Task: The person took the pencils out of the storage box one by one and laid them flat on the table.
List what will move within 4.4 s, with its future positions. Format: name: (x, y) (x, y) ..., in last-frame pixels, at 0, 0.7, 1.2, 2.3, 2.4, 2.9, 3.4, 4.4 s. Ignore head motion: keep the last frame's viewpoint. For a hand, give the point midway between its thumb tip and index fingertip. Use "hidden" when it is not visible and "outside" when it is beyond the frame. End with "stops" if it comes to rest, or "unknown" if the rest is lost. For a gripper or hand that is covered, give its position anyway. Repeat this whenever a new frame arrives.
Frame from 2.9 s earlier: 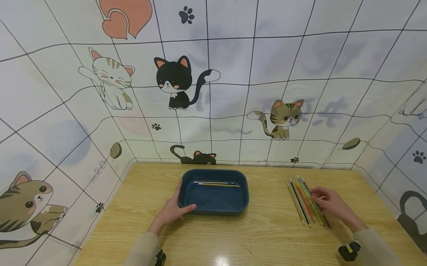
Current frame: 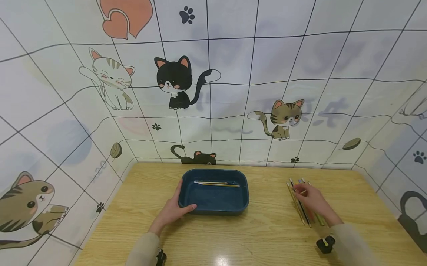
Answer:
yellow pencil with white eraser: (220, 185) (220, 185) (220, 185) (220, 185) (220, 185) (220, 185) (219, 185) (215, 195)
right hand: (296, 192) (270, 187) (251, 183) (223, 186) (222, 187) (219, 187) (221, 185) (218, 193)

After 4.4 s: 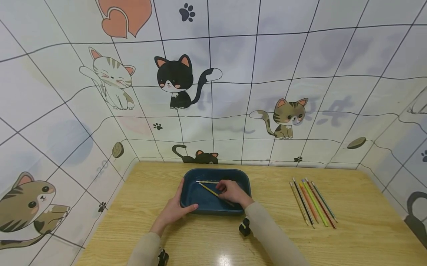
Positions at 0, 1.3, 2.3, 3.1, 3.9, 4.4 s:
yellow pencil with white eraser: (217, 195) (217, 191) (229, 190) (256, 196) (287, 204) (295, 201)
right hand: (220, 193) (218, 191) (231, 189) (260, 196) (289, 200) (297, 200)

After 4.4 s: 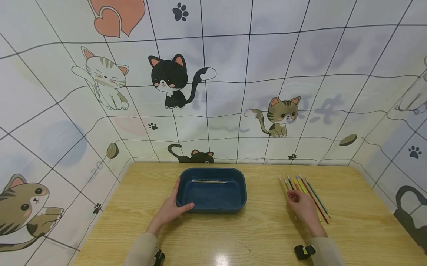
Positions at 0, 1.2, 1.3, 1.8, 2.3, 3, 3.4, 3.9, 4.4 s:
right hand: (291, 197) (292, 198) (292, 198) (292, 198) (287, 196) (266, 189) (252, 187) (238, 188) (225, 186)

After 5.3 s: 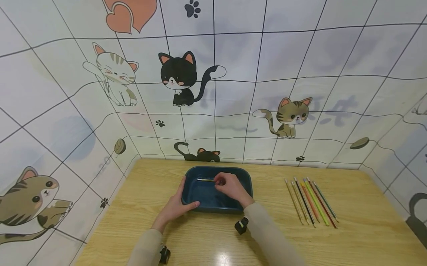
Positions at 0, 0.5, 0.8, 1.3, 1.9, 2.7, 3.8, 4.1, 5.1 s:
pale patterned pencil: (216, 180) (216, 180) (217, 180) (217, 182) (213, 189) (213, 191) (216, 183) (220, 182) (244, 182)
right hand: (217, 184) (215, 181) (215, 184) (216, 185) (217, 189) (215, 191) (221, 186) (225, 185) (252, 188)

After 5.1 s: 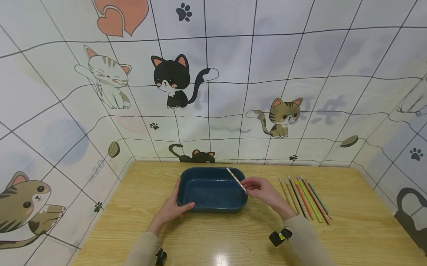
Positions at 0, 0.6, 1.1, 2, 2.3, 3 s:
pale patterned pencil: (238, 182) (267, 192) (287, 196) (321, 198) (324, 198) (325, 200)
right hand: (246, 188) (272, 195) (292, 199) (327, 200) stops

